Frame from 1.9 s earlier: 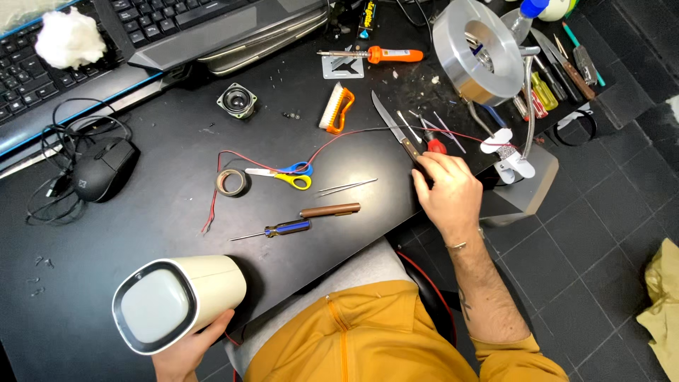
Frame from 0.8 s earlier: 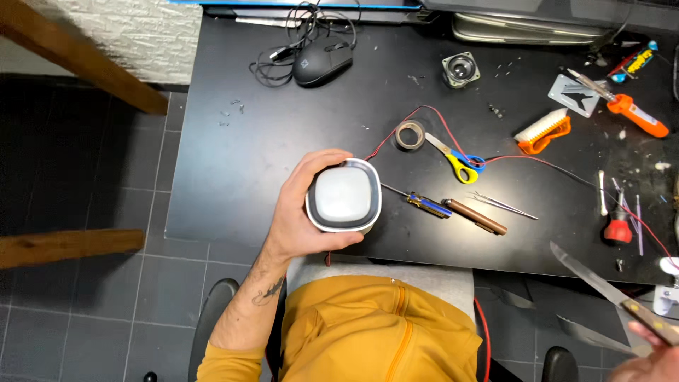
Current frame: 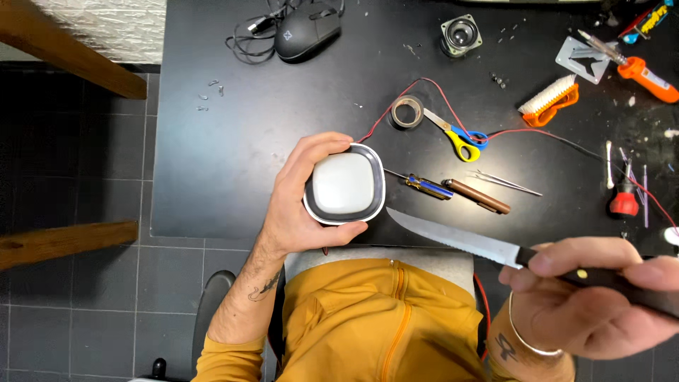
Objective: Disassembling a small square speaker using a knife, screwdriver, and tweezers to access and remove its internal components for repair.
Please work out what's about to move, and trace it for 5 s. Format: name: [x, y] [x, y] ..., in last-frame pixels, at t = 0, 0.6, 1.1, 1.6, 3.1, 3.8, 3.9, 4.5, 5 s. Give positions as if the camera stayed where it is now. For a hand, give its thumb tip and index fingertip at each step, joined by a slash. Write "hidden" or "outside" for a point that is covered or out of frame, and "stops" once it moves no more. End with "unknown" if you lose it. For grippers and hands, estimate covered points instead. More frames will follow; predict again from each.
cream speaker housing: [345, 188] [350, 189] [372, 195] [370, 194] [369, 200] [368, 198] [367, 197] [359, 195] [369, 202]
black-rimmed white speaker top: [344, 184] [348, 184] [371, 192] [367, 189] [367, 198] [367, 196] [365, 194] [356, 191] [367, 201]
wooden-handled knife: [522, 258] [539, 239] [544, 224] [578, 214] [497, 222] [530, 149] [526, 153] [497, 179] [533, 232]
left hand: [368, 222]/[347, 148] [375, 227]/[349, 143] [396, 232]/[375, 156] [392, 230]/[371, 153] [393, 239]/[361, 152] [390, 239]/[364, 158] [392, 237]/[361, 154] [383, 232]/[349, 149] [396, 239]/[364, 156]
right hand: [615, 304]/[629, 280] [604, 258]/[622, 242] [564, 227]/[577, 215] [634, 203]/[643, 203] [433, 202]/[426, 207] [461, 161]/[438, 184] [464, 161]/[434, 180] [458, 173]/[433, 187] [473, 206]/[436, 217]

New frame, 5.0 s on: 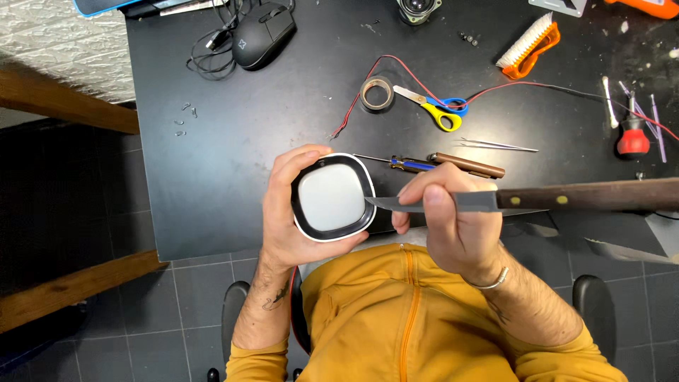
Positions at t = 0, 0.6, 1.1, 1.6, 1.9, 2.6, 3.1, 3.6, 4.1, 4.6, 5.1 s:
cream speaker housing: [334, 198] [329, 198] [321, 194] [324, 197] [322, 197] [323, 199] [322, 200] [322, 195] [314, 188] [321, 181] [319, 184]
black-rimmed white speaker top: [332, 197] [328, 194] [319, 191] [321, 193] [319, 193] [322, 195] [320, 196] [320, 192] [314, 187] stops
wooden-handled knife: [499, 199] [497, 187] [481, 179] [462, 184] [468, 179] [438, 181] [467, 116] [457, 140] [459, 138] [437, 94] [438, 87]
left hand: [371, 229]/[316, 154] [361, 235]/[302, 145] [354, 235]/[294, 144] [358, 230]/[312, 165] [355, 228]/[311, 165] [349, 231]/[311, 168] [347, 231]/[309, 170] [356, 229]/[309, 165] [338, 232]/[300, 150] [367, 213]/[286, 164] [351, 215]/[292, 149]
right hand: [432, 184]/[402, 201] [433, 175]/[405, 186] [415, 173]/[396, 184] [389, 174]/[379, 192] [395, 172]/[382, 192] [374, 184]/[383, 191] [404, 142]/[391, 169] [418, 145]/[398, 166] [367, 138]/[352, 130] [364, 126]/[357, 131] [364, 135]/[350, 144]

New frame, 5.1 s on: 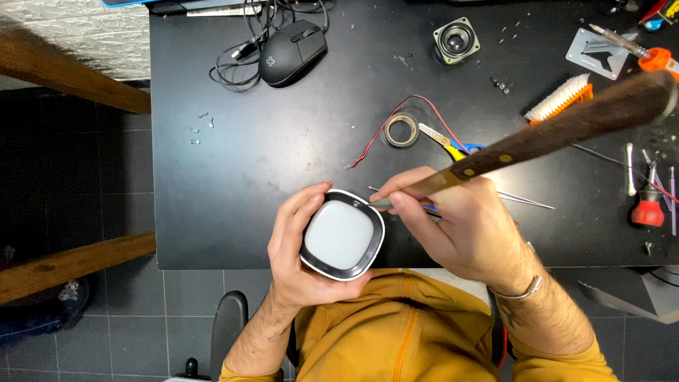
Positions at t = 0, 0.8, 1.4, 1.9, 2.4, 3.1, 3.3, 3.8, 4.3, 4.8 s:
cream speaker housing: [343, 235] [341, 239] [339, 238] [346, 242] [348, 242] [357, 248] [360, 249] [360, 250] [359, 246] [362, 252]
black-rimmed white speaker top: [342, 236] [339, 238] [337, 236] [344, 241] [347, 239] [353, 242] stops
wooden-handled knife: [483, 161] [442, 125] [436, 126] [481, 166] [478, 165] [501, 219] [495, 201] [492, 199] [473, 201] [475, 206]
left hand: [371, 269]/[321, 196] [376, 271]/[324, 208] [374, 270]/[319, 202] [381, 275]/[333, 197] [373, 267]/[373, 206] [382, 262]/[374, 213] [388, 258]/[387, 218] [399, 263]/[385, 220] [393, 260]/[379, 215] [371, 277]/[378, 203]
right hand: [398, 196]/[380, 198] [385, 183]/[371, 195] [393, 168]/[378, 185] [411, 192]/[393, 207] [409, 191]/[389, 200] [418, 228]/[401, 232] [411, 219]/[391, 230] [413, 216]/[398, 227] [405, 222]/[389, 229] [409, 219]/[396, 230]

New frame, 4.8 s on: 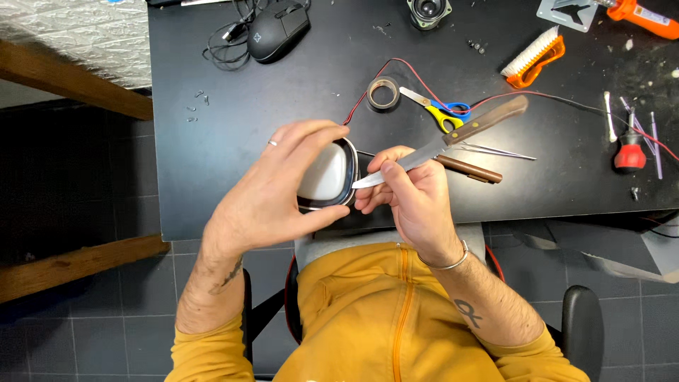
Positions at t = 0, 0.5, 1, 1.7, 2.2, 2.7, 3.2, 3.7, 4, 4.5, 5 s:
cream speaker housing: [335, 183] [349, 179] [352, 180] [349, 181] [348, 175] [342, 180] stops
black-rimmed white speaker top: [326, 173] [322, 173] [326, 178] [319, 178] [310, 176] [298, 163] [293, 140] [305, 141] [303, 146] [298, 147] [298, 148]
wooden-handled knife: [443, 141] [415, 216] [368, 206] [365, 205] [361, 206] [365, 205] [435, 220] [593, 199] [612, 172] [618, 150] [584, 137]
left hand: [346, 209]/[346, 133] [349, 211]/[340, 135] [354, 223]/[345, 141] [350, 219]/[342, 141] [346, 209]/[319, 134] [329, 188]/[313, 126] [312, 158]/[308, 104] [311, 162]/[305, 105] [307, 164]/[299, 106] stops
right hand: [383, 161]/[372, 172] [391, 196]/[388, 168] [334, 215]/[368, 154] [332, 217]/[366, 151] [324, 212]/[360, 155] [317, 214]/[360, 155] [392, 230]/[420, 162] [559, 173]/[571, 165] [611, 179]/[584, 157] [593, 195]/[596, 168] [578, 165]/[593, 135]

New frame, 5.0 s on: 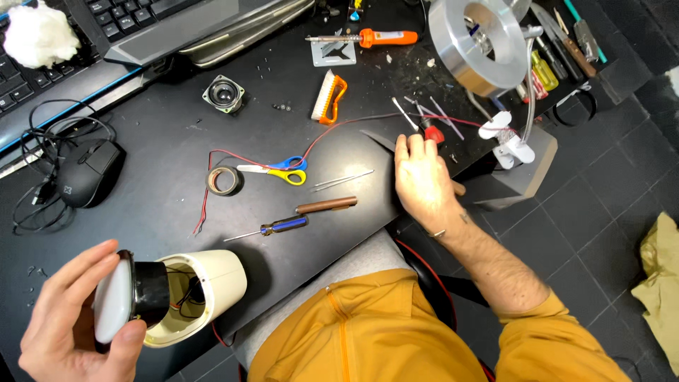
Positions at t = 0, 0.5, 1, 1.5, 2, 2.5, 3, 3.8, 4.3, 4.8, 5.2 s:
black-rimmed white speaker top: [127, 299] [135, 299] [129, 299] [120, 303] [133, 305] [137, 310] [140, 311] [149, 308] [160, 301] [153, 311] [152, 311]
wooden-handled knife: [390, 145] [380, 126] [269, 197] stops
blue-handled screwdriver: [269, 228] [269, 228] [269, 228] [256, 236] [270, 262] [209, 281] [211, 282] hidden hidden hidden hidden
left hand: [140, 310]/[113, 257] [153, 312]/[126, 257] [151, 323]/[129, 257] [146, 328]/[122, 261] [185, 295]/[126, 269] [187, 297]/[129, 277] [189, 298]/[130, 277] [198, 300]/[143, 275] [208, 296]/[156, 268] [195, 298]/[158, 268] [208, 301]/[158, 268]
right hand: [407, 161]/[403, 136] [387, 135]/[392, 122] [348, 159]/[352, 154] [270, 237]/[262, 227] [291, 257]/[277, 235] [230, 273]/[271, 262] [228, 280]/[263, 263] [246, 250]/[255, 286] [253, 245]/[276, 280] [265, 267]/[242, 295] [261, 288]/[241, 319]

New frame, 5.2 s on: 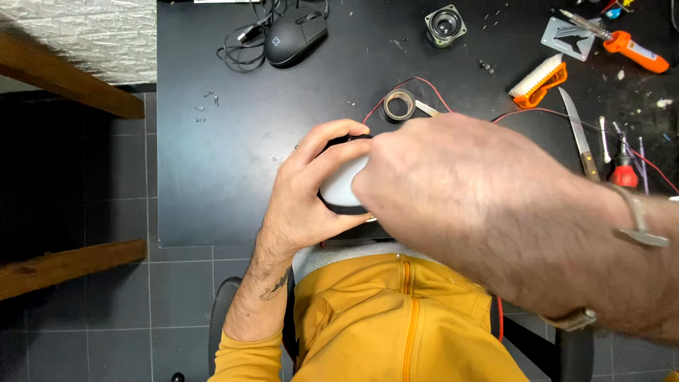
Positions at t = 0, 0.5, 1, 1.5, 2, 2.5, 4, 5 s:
blue-handled screwdriver: hidden hidden hidden hidden hidden [445, 157] [493, 48] [459, 20]
left hand: [385, 200]/[372, 147] [386, 201]/[372, 149] [384, 199]/[370, 148] [386, 199]/[372, 149] [385, 198]/[371, 150] [383, 199]/[371, 146] [380, 195]/[365, 142] [376, 195]/[358, 140]
right hand: [471, 216]/[451, 232] [452, 190]/[446, 225] [435, 174]/[440, 208] [435, 167]/[429, 194] [457, 171]/[444, 197] [465, 160]/[479, 170] [507, 65]/[499, 57] [444, 48]/[443, 49]

